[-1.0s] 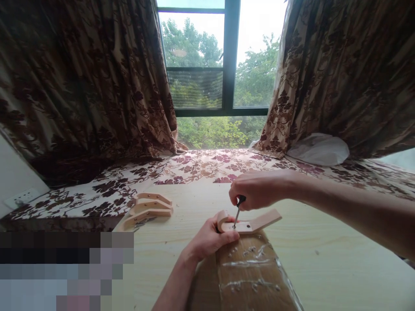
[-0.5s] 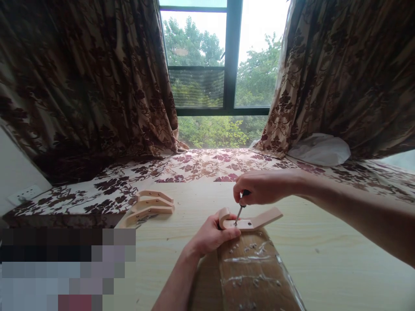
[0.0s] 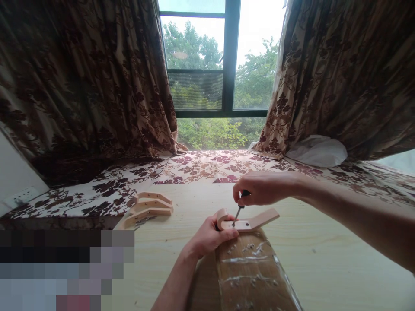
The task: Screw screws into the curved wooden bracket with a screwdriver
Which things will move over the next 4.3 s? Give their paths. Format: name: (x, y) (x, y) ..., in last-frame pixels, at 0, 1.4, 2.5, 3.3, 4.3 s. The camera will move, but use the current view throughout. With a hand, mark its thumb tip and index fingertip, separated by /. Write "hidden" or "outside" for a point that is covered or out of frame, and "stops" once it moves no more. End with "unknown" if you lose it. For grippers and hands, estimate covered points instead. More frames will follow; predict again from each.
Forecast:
black-handled screwdriver: (241, 206) (232, 204) stops
right hand: (243, 202)/(239, 206) (229, 194)/(234, 199) stops

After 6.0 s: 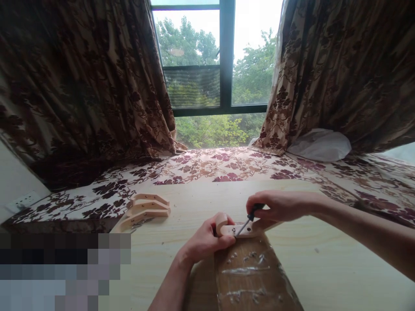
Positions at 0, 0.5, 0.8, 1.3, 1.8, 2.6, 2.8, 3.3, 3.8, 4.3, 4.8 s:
black-handled screwdriver: (250, 217) (245, 224) (242, 225) (241, 224) (240, 224) (241, 214) (240, 216) (239, 214) (235, 209) stops
left hand: (235, 242)/(232, 229) (237, 251)/(234, 228) (238, 245)/(234, 227) (238, 243)/(234, 227) stops
right hand: (258, 217)/(251, 219) (252, 226)/(254, 230) (248, 227)/(255, 233) (246, 226)/(254, 233) (247, 226)/(254, 232) (250, 212)/(244, 218) (249, 214)/(243, 220) (247, 213)/(241, 220) (237, 208)/(233, 204) (236, 202)/(236, 205) (234, 202)/(235, 204)

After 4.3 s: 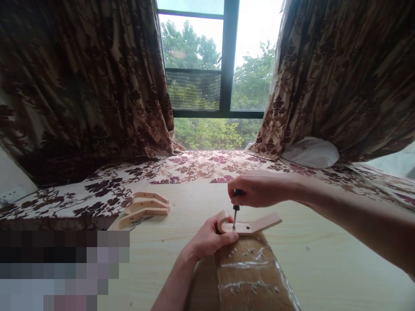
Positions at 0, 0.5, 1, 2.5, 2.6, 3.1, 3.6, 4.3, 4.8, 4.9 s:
left hand: (239, 237)/(233, 227) (238, 237)/(233, 227) (239, 237)/(233, 228) (240, 236)/(234, 227) (240, 237)/(234, 227) (239, 236)/(233, 226) (239, 236)/(233, 226) (234, 252)/(230, 227) stops

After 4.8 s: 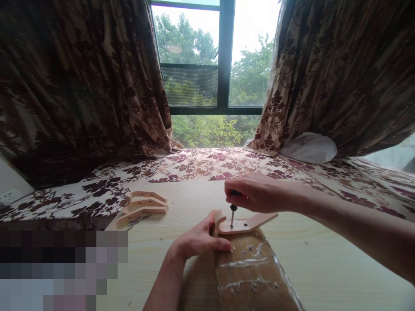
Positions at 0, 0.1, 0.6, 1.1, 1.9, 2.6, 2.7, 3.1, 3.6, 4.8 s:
left hand: (231, 250)/(227, 225) (232, 248)/(226, 224) (233, 244)/(222, 225) (233, 244)/(224, 225) stops
right hand: (230, 198)/(235, 201) (230, 199)/(235, 201) (231, 199)/(234, 202) (233, 202)/(236, 203) (244, 208)/(237, 205) (238, 204)/(239, 203) (236, 204)/(238, 202) (238, 204)/(239, 202) (237, 202)/(238, 202) (236, 200)/(238, 203)

